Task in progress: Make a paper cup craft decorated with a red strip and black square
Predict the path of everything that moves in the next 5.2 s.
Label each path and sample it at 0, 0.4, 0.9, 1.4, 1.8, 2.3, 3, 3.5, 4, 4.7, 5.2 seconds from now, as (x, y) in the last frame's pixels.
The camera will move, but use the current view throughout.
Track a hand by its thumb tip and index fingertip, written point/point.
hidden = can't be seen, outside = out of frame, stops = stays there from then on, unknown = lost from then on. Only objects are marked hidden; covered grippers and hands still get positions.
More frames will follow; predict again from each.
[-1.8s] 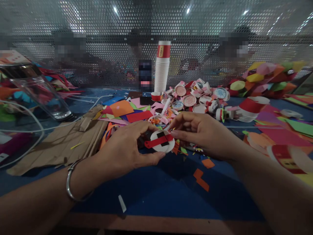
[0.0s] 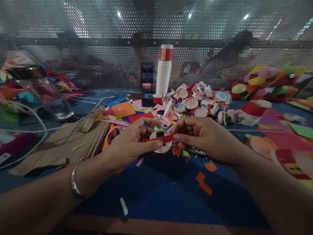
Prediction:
white paper cup base: (161, 142) (159, 145) (158, 144) (162, 145) (163, 143) (162, 142) (169, 167) stops
red strip with black square: (161, 138) (162, 141) (161, 140) (160, 143) (161, 142) (159, 140) (168, 165) stops
orange paper square: (123, 110) (123, 110) (123, 110) (123, 110) (123, 110) (123, 110) (123, 110) (123, 110) (123, 110) (130, 112) (125, 109)
left hand: (166, 143)/(161, 124) (168, 143)/(159, 125) (167, 142)/(159, 125) (163, 136)/(161, 126) (169, 151)/(167, 131) (170, 158)/(164, 132) (162, 176)/(173, 150) (124, 116)/(126, 110) unknown
right hand: (170, 137)/(175, 138) (168, 141)/(171, 141) (167, 141)/(173, 142) (169, 139)/(173, 141) (169, 139)/(173, 139) (169, 139)/(172, 138) (177, 131)/(178, 133) stops

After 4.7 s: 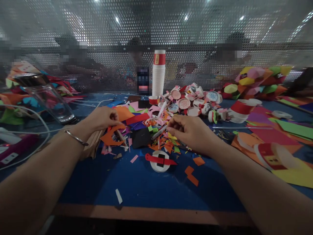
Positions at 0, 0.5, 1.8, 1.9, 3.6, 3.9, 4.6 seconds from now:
orange paper square: (124, 114) (120, 111) hidden hidden (162, 153) (165, 156) (172, 160)
left hand: (124, 125)/(115, 124) (116, 118)/(113, 115) unknown
right hand: (168, 129)/(170, 132) (168, 130)/(169, 132) (167, 131)/(169, 132) (167, 131)/(169, 132) (161, 128)/(175, 137) (162, 131)/(177, 139) (169, 127)/(177, 134)

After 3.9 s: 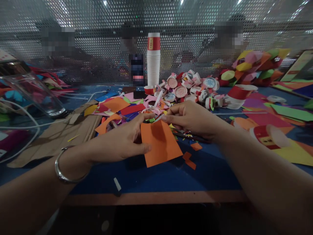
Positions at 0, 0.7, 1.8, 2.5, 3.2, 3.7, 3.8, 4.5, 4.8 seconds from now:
white paper cup base: hidden hidden hidden hidden hidden hidden hidden (166, 133) (157, 120)
orange paper square: (160, 138) (167, 144) (170, 142) (171, 141) (168, 145) (169, 143) (169, 143) (162, 124) (155, 111)
right hand: (158, 118)/(174, 126) (165, 115)/(174, 122) (164, 114)/(175, 120) (163, 115)/(173, 120) (165, 114)/(175, 119) (165, 114)/(175, 119) (164, 114)/(174, 119) (164, 111)/(174, 117) (164, 96)/(173, 108)

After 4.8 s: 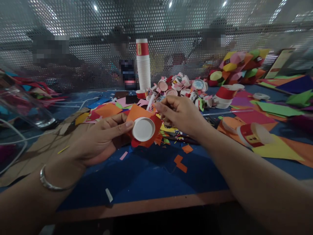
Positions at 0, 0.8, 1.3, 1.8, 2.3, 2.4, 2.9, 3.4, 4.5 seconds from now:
white paper cup base: (144, 129) (144, 129) (140, 125) (139, 125) (135, 128) (134, 128) (134, 130) (138, 128) (139, 126)
red strip with black square: (135, 142) (134, 142) (129, 136) (128, 134) hidden hidden hidden hidden hidden
orange paper square: (143, 120) (146, 136) (141, 129) (140, 128) (137, 132) (137, 133) (136, 137) (139, 139) (135, 139)
left hand: (139, 123)/(134, 124) (140, 125)/(141, 126) (139, 123)/(139, 120) (137, 119)/(141, 118) (138, 122)/(140, 122) (137, 121)/(140, 122) (136, 121)/(138, 121) (130, 123)/(137, 122) unknown
right hand: (151, 104)/(162, 114) (139, 121)/(151, 128) (139, 119)/(148, 124) (138, 117)/(149, 124) (134, 122)/(145, 129) (135, 125)/(151, 129) (136, 141)/(135, 122) (137, 135)/(139, 119) (145, 134)/(140, 118)

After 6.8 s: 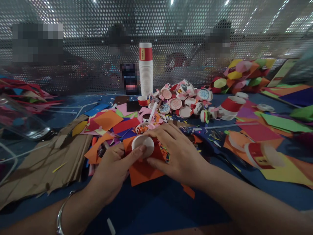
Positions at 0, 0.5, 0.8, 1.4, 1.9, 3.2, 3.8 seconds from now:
white paper cup base: (143, 147) (140, 144) (143, 149) (149, 159) (148, 159) (141, 148) (141, 148)
orange paper square: (144, 164) (143, 159) (144, 165) (148, 173) (148, 172) (144, 157) (144, 157)
blue hot glue gun: (208, 142) (208, 142) (208, 142) (209, 138) (221, 128) (180, 118) (183, 124)
left hand: (149, 145)/(148, 144) (149, 144)/(144, 145) (150, 150)/(149, 148) (155, 159)/(158, 155) (154, 158)/(157, 157) (145, 145)/(146, 152) (144, 145)/(144, 154)
right hand: (148, 156)/(144, 137) (154, 145)/(155, 133) (200, 139)/(205, 137) (208, 140)/(209, 141) (218, 127)/(219, 136) (182, 146)/(176, 139) (181, 144)/(185, 153)

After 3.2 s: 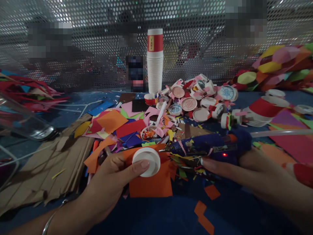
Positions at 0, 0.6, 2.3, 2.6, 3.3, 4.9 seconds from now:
white paper cup base: (146, 162) (146, 162) (148, 163) (148, 163) (150, 166) (153, 173)
orange paper square: (150, 175) (150, 174) (153, 177) (153, 177) (153, 181) (154, 192)
blue hot glue gun: hidden (213, 148) (221, 148) (222, 149) (221, 148) hidden
left hand: (152, 160)/(152, 166) (150, 160)/(150, 167) (152, 162)/(154, 160) (152, 162)/(153, 162) (155, 165)/(158, 162) (158, 173)/(163, 168)
right hand: (201, 167)/(192, 154) (199, 163)/(203, 172) (201, 161)/(221, 183) (201, 162)/(220, 182) (201, 165)/(199, 171) unknown

